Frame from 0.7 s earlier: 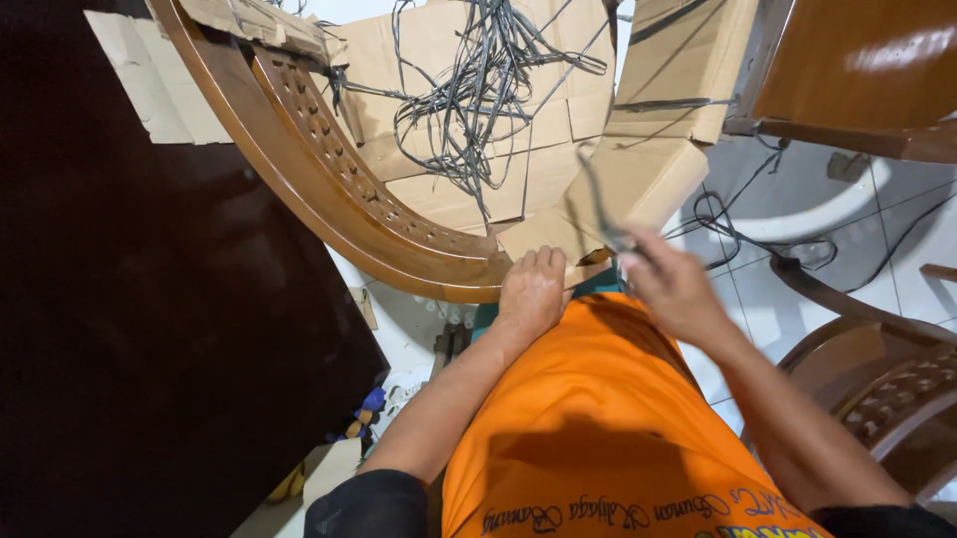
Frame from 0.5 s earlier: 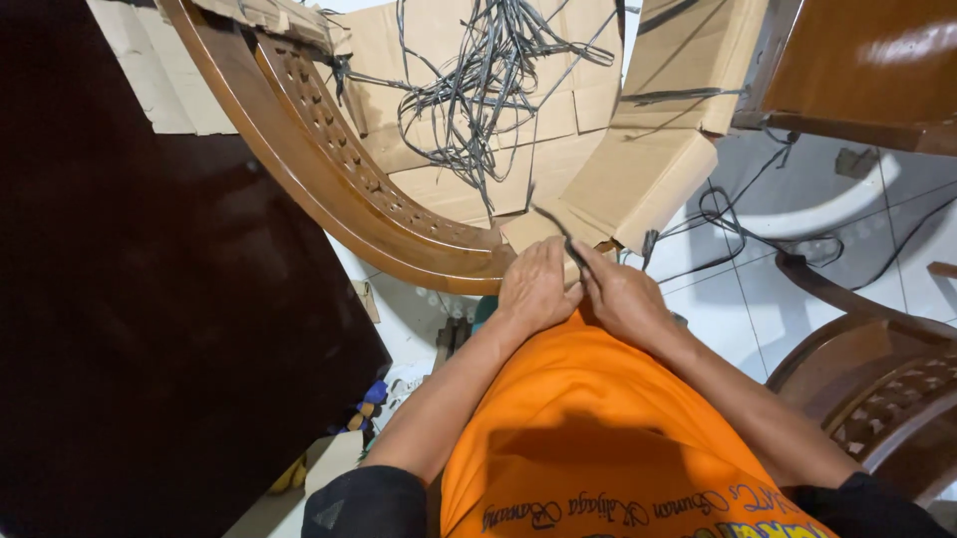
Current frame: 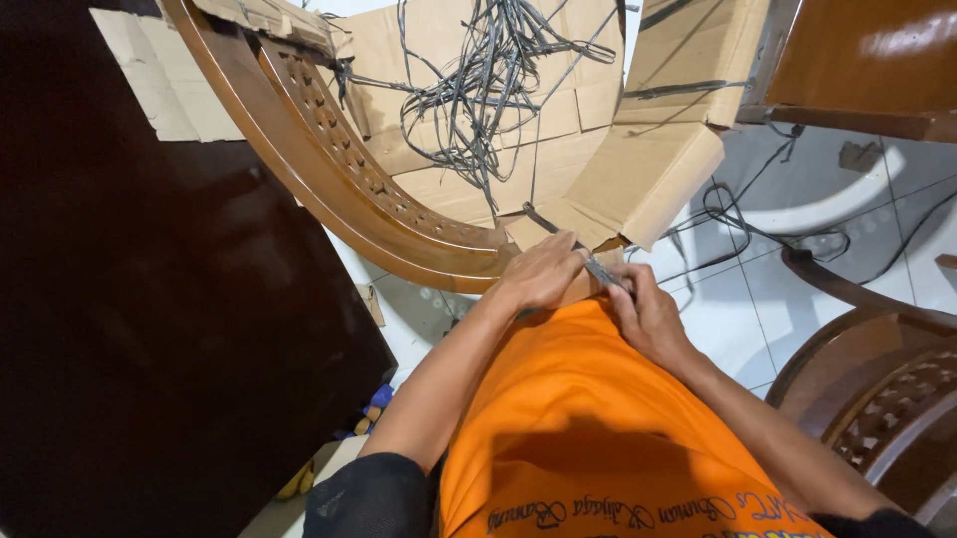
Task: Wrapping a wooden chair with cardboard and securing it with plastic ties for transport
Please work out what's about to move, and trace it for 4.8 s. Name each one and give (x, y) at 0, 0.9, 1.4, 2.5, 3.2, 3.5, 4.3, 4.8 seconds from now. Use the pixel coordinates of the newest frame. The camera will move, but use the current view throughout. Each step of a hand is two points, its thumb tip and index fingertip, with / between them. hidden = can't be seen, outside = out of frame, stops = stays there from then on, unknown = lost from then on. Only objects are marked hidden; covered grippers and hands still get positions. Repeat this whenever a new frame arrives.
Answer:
dark gray plastic tie strap: (595, 267) (591, 269) (582, 271) (545, 285) (499, 283) (498, 283) (568, 282) (580, 280)
left hand: (590, 266)/(583, 249) (592, 200)/(564, 210) (586, 188)/(558, 202) (612, 177)/(580, 205) (625, 208)/(594, 223) (625, 209)/(598, 222) (625, 254)/(604, 220) (569, 281)/(592, 233)
right hand: (610, 289)/(615, 269) (625, 290)/(617, 299) (610, 307)/(617, 325) (547, 290)/(547, 285) (517, 281)/(508, 273) (513, 277)/(533, 242) (566, 292)/(560, 305) (590, 298)/(583, 307)

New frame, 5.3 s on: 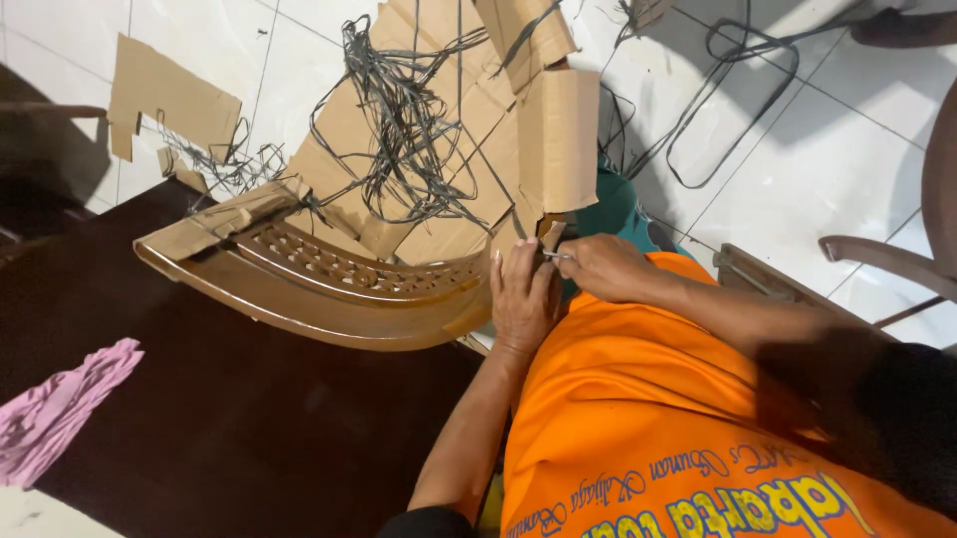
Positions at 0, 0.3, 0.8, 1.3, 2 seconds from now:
right hand: (559, 265)/(570, 277) (562, 263)/(584, 272) (562, 257)/(589, 266) (570, 261)/(580, 258) (565, 266)/(563, 262)

